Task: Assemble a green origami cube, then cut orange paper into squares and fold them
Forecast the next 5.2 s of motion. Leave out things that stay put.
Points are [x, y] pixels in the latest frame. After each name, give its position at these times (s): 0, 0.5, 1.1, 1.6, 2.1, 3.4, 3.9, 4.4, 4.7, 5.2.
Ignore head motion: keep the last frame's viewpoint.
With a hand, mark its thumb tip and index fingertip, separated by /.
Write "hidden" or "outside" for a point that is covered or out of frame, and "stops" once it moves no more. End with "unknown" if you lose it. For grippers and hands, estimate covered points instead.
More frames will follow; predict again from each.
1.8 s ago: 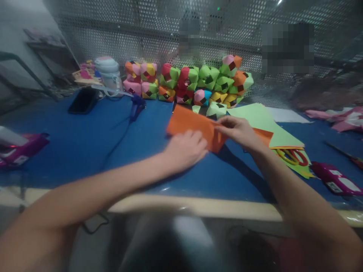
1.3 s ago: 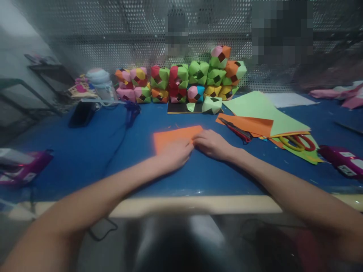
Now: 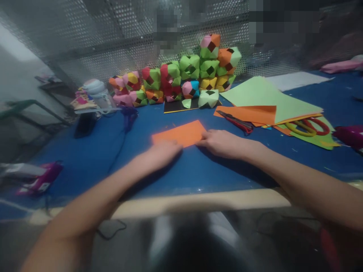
orange paper sheet: [179, 136] [183, 138] [183, 136] [187, 134] [186, 136] [188, 136] [185, 137] stops
red and black utility knife: [237, 122] [237, 122] [237, 122] [239, 119] [242, 129] [250, 133] [249, 133] [250, 134] [251, 134] [253, 135]
left hand: [175, 150]/[178, 154] [170, 154]/[185, 152] [169, 149]/[169, 150] [183, 145]/[180, 131] [184, 146]/[180, 135] [183, 144]/[183, 137] [185, 145]/[189, 143] stops
right hand: [207, 145]/[199, 147] [206, 146]/[191, 146] [233, 131]/[222, 133] [233, 126]/[235, 123] [243, 132]/[231, 128] [248, 140]/[235, 136] [248, 140]/[235, 139] stops

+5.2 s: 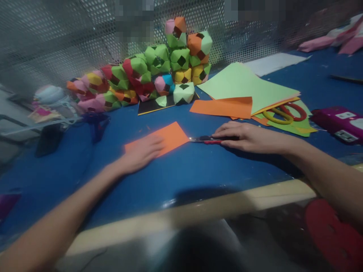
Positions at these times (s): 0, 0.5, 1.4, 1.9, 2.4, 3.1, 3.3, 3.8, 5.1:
red and black utility knife: [216, 140] [215, 142] [212, 147] [212, 148] [210, 150] [207, 152] [205, 152] [202, 154] [192, 159]
right hand: [221, 142]/[210, 141] [220, 145]/[209, 143] [217, 152]/[208, 149] [217, 153]/[209, 150] [215, 156]/[207, 153] [212, 159]/[204, 156] [211, 160]/[202, 157] [208, 162]/[199, 159] [199, 166]/[191, 163]

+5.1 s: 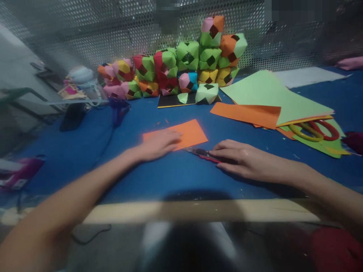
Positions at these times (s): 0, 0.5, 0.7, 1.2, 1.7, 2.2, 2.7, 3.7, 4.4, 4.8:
red and black utility knife: [210, 156] [203, 159] [199, 160] [193, 163] [186, 164] [182, 167] [175, 171] [161, 173] [156, 176] [151, 179]
right hand: [217, 164]/[206, 161] [216, 164]/[206, 159] [216, 164]/[206, 159] [212, 166]/[202, 161] [209, 168]/[198, 162] [205, 169]/[196, 162] [200, 170]/[191, 163] [192, 171]/[183, 165] [189, 172]/[181, 167] [184, 176]/[177, 171]

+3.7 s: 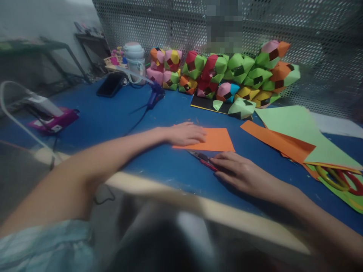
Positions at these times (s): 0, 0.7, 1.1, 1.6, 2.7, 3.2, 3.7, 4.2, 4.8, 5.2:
orange paper sheet: [203, 138] [203, 139] [204, 139] [204, 139] [201, 138] [200, 135] [211, 121] [210, 125] [219, 122] [214, 139]
red and black utility knife: [208, 162] [205, 162] [202, 163] [199, 163] [242, 135] [256, 146] stops
left hand: [199, 143]/[204, 144] [198, 144]/[204, 144] [199, 144]/[204, 144] [199, 144]/[204, 144] [199, 141]/[198, 143] [202, 149]/[196, 142] [195, 127]/[194, 127] [194, 128]/[192, 127] [195, 110]/[193, 104] [206, 135]/[204, 124]
right hand: [217, 172]/[207, 164] [214, 171]/[203, 165] [209, 173]/[199, 167] [206, 173]/[196, 168] [238, 140]/[235, 140] [228, 140]/[225, 134] [236, 130]/[236, 127] [231, 131]/[233, 137] [251, 124]/[253, 122] [250, 126]/[250, 125]

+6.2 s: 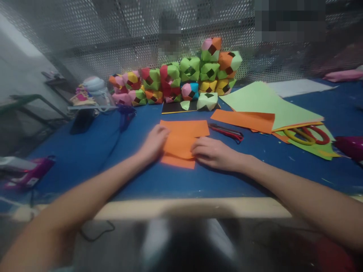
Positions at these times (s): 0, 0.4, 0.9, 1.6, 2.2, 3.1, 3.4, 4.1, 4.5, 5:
orange paper sheet: [180, 147] [181, 153] [182, 154] [182, 154] [181, 154] [182, 155] [182, 155] [181, 154] [181, 155] [176, 153]
left hand: [169, 132]/[168, 133] [169, 142]/[175, 139] [169, 144]/[177, 143] [169, 145]/[177, 144] [169, 145]/[176, 143] [170, 144]/[176, 143] [165, 134]/[172, 133] [200, 185]/[188, 172] [204, 187]/[189, 174] [206, 188]/[193, 171]
right hand: [195, 156]/[193, 159] [193, 164]/[191, 167] [194, 167]/[192, 170] [195, 167]/[191, 171] [198, 166]/[193, 170] [198, 167]/[192, 171] [199, 167]/[192, 171] [197, 164]/[191, 169] [193, 151]/[191, 157] [180, 156]/[171, 156]

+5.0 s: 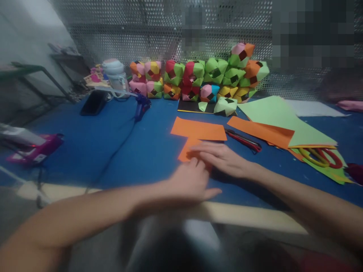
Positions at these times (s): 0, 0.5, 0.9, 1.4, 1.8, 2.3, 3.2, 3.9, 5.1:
orange paper sheet: [193, 152] [195, 154] [195, 154] [194, 152] [198, 153] [197, 153] [195, 153] [197, 153] [200, 139]
left hand: [222, 192]/[207, 172] [221, 194]/[205, 174] [219, 195]/[204, 176] [218, 194]/[202, 176] [219, 193]/[204, 177] [218, 192]/[203, 177] [221, 193]/[203, 175] [209, 174]/[199, 173] [197, 157]/[200, 157]
right hand: [201, 155]/[188, 154] [196, 157]/[180, 149] [199, 158]/[187, 145] [194, 158]/[186, 143] [218, 163]/[208, 146] [216, 163]/[207, 147] [197, 157]/[191, 141] [211, 152]/[208, 146] [218, 152]/[211, 152]

